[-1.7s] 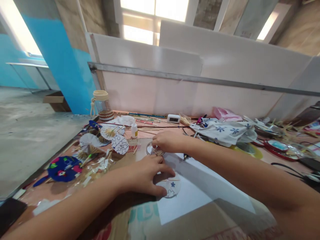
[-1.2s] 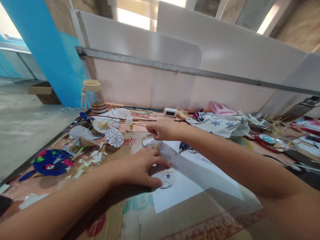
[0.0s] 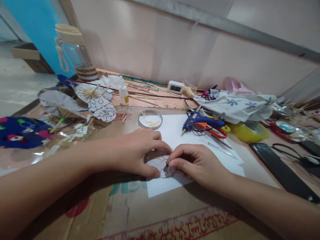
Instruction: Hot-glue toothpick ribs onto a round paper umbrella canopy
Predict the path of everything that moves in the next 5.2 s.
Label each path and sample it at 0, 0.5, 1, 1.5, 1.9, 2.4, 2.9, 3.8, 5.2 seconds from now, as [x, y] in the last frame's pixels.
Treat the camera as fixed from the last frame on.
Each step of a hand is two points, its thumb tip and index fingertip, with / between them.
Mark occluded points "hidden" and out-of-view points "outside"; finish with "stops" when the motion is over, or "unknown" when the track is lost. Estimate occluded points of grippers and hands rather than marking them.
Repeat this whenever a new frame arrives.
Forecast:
left hand: [156, 176]/[169, 158] [157, 176]/[169, 158] [159, 176]/[169, 158] [159, 175]/[169, 158] [158, 175]/[168, 158] [159, 176]/[169, 157] [159, 177]/[169, 157] [159, 177]/[169, 156] [155, 161]/[163, 147]
right hand: [168, 163]/[168, 168] [166, 165]/[166, 173] [166, 161]/[161, 168] [166, 162]/[157, 165] [173, 159]/[165, 163] [171, 165]/[166, 168] [171, 165]/[164, 168] [171, 170]/[163, 172] [206, 125]/[197, 118]

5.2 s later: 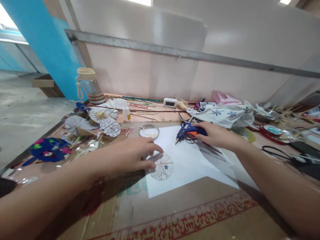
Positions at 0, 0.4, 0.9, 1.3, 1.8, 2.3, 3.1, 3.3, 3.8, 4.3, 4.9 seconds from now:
blue hot glue gun: [190, 130] [196, 117] [207, 118] [199, 133] [191, 149] [189, 152] [190, 148] [189, 148] [191, 144] [191, 142] [194, 141]
left hand: [155, 167]/[161, 155] [155, 173]/[163, 159] [149, 168]/[152, 156] [152, 172]/[162, 159] [154, 173]/[159, 152] [154, 173]/[162, 156] [152, 174]/[162, 154] [152, 171]/[155, 150] [147, 155]/[163, 155] [158, 177]/[156, 162] [167, 169]/[162, 153]
right hand: [197, 134]/[190, 128] [201, 124]/[196, 117] [196, 128]/[197, 135] unknown

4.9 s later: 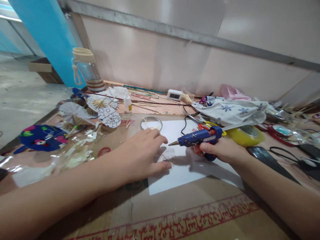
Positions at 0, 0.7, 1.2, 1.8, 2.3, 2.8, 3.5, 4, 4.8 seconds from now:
round floral paper umbrella canopy: [161, 156] [162, 154] [160, 164] stops
blue hot glue gun: [201, 137] [207, 135] [206, 131] [203, 142] [196, 148] [198, 146] [193, 151] [191, 150] [190, 149]
left hand: [169, 165]/[165, 148] [167, 158]/[165, 147] [152, 167]/[157, 184] [156, 175]/[160, 158] [159, 174]/[157, 155] [156, 173]/[163, 158] [153, 172]/[164, 155] [160, 168]/[165, 154] [156, 171]/[162, 151]
right hand: [198, 146]/[199, 154] [205, 145]/[199, 151] [207, 139]/[201, 147] [197, 154]/[197, 155] [189, 161]/[191, 159] [191, 158]/[193, 157] [184, 163]/[182, 158] [181, 161]/[182, 160] [182, 159]/[180, 157]

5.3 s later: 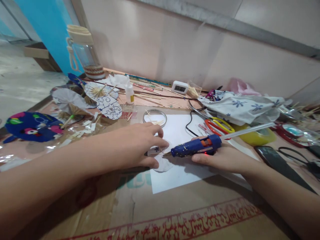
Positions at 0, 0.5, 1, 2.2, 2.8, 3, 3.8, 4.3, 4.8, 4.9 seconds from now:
left hand: [158, 166]/[167, 150] [157, 156]/[163, 151] [154, 161]/[167, 150] [160, 168]/[164, 154] [160, 167]/[165, 153] [160, 168]/[165, 153] [160, 168]/[165, 153] [158, 165]/[166, 154] [158, 167]/[166, 154] [158, 168]/[165, 154]
right hand: [187, 158]/[186, 155] [188, 155]/[191, 157] [187, 156]/[188, 157] [186, 158]/[184, 155] [186, 160]/[183, 155] [186, 160]/[182, 155] [188, 162]/[182, 155] [187, 162]/[182, 155] [186, 165]/[181, 156] [187, 165]/[181, 156]

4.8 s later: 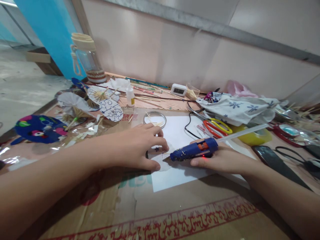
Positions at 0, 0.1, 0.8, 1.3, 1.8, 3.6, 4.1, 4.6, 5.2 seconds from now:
blue hot glue gun: [194, 149] [194, 149] [196, 152] [196, 154] [197, 155] [203, 120] stops
left hand: [159, 167]/[166, 154] [158, 168]/[165, 154] [158, 168]/[166, 153] [158, 168]/[166, 153] [158, 168]/[166, 152] [156, 168]/[164, 148] stops
right hand: [186, 164]/[181, 156] [186, 164]/[180, 156] [188, 166]/[183, 160] [187, 168]/[183, 163] [188, 170]/[186, 166] unknown

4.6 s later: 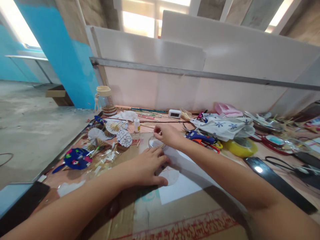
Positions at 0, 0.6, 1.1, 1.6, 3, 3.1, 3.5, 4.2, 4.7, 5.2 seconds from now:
wooden toothpick: hidden [173, 167] [172, 174] [174, 175] [173, 179] [173, 179] [172, 175] stops
right hand: [155, 135]/[154, 136] [173, 161]/[175, 162] [173, 171]/[172, 175] [174, 169]/[173, 175] [171, 171]/[168, 176] [171, 170]/[168, 176] [175, 166]/[174, 176] [174, 171]/[174, 182] stops

